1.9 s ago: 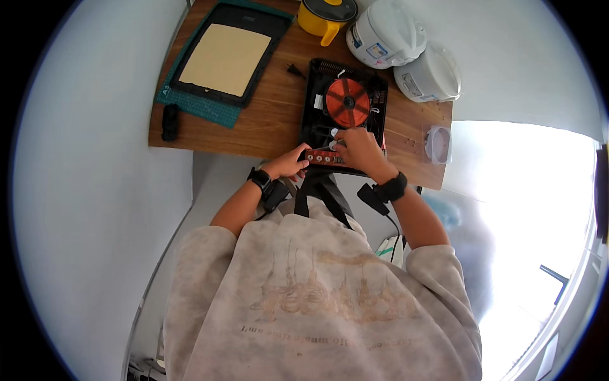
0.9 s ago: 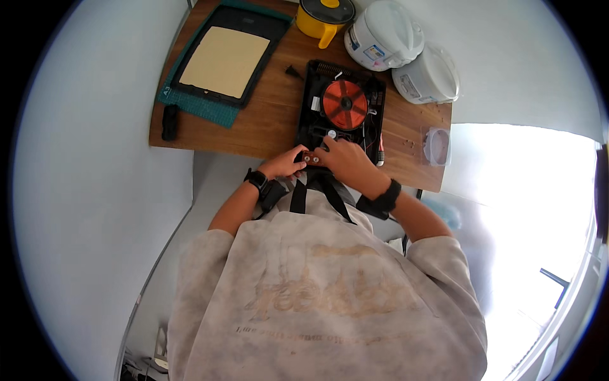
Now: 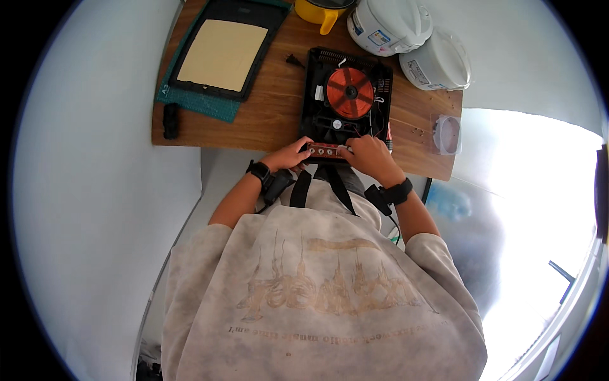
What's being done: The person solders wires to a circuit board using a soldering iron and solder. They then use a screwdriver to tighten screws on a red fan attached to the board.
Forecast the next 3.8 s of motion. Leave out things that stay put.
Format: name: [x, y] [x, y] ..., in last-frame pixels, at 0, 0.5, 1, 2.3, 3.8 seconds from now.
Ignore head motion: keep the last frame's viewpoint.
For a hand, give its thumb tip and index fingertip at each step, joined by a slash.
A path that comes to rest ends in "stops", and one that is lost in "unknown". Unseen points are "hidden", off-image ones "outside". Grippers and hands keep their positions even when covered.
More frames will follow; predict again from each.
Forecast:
small silver metal hand tool: [332, 146] [330, 150] [330, 148] [329, 150] [316, 139]
right hand: [341, 150]/[351, 150] [344, 156]/[350, 157] [348, 159]/[352, 153] [345, 159]/[348, 155] [327, 139]/[330, 136]

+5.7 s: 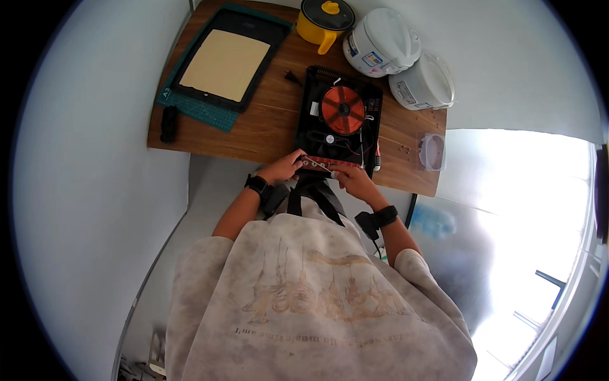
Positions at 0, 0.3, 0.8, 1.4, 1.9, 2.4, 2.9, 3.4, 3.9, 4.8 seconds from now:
right hand: [335, 174]/[330, 170] [335, 174]/[330, 168] [336, 172]/[329, 164] [339, 162]/[331, 154] [335, 174]/[332, 166] [334, 172]/[331, 165] [334, 172]/[329, 165] [336, 163]/[331, 158] [332, 162]/[327, 156] [332, 172]/[330, 168]

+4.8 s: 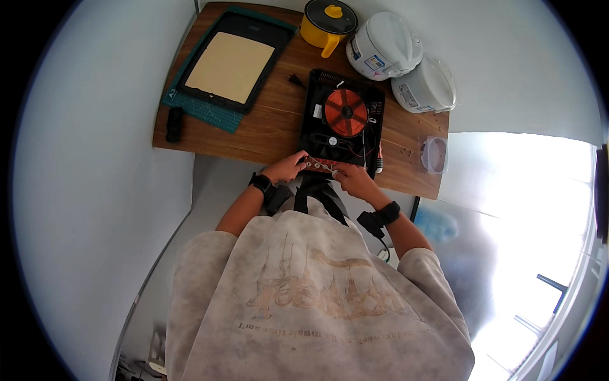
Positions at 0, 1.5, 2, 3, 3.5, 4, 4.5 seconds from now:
right hand: [335, 174]/[332, 170] [335, 175]/[331, 167] [334, 164]/[333, 159] [336, 177]/[335, 173] [333, 175]/[331, 171] [333, 168]/[329, 163] [339, 164]/[332, 158]

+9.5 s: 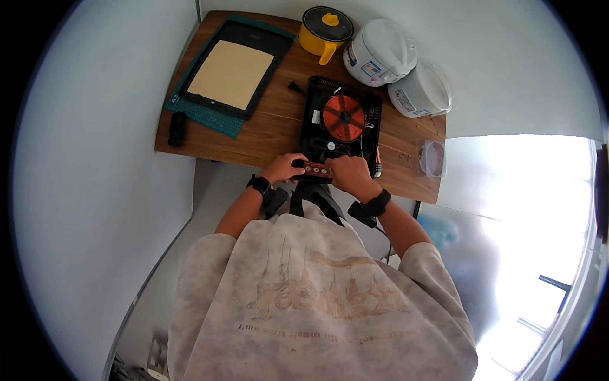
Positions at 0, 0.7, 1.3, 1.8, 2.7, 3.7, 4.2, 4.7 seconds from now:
small silver metal hand tool: [319, 165] [333, 170] [324, 169] [323, 169] [321, 169] [323, 168] [322, 173] [321, 173]
right hand: [334, 174]/[328, 169] [347, 178]/[340, 167] [336, 178]/[329, 168] [335, 177]/[328, 168] [334, 177]/[325, 168] [335, 180]/[329, 168] stops

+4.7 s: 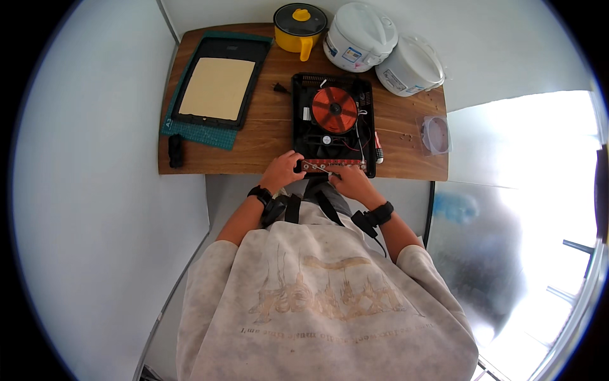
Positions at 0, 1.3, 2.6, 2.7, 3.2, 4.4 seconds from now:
small silver metal hand tool: [320, 169] [321, 169] [319, 165] [316, 160] [320, 161] [341, 151]
right hand: [332, 177]/[326, 168] [332, 176]/[325, 168] [331, 175]/[329, 169] [331, 170]/[331, 166] [333, 169]/[328, 164] [350, 168]/[351, 160]

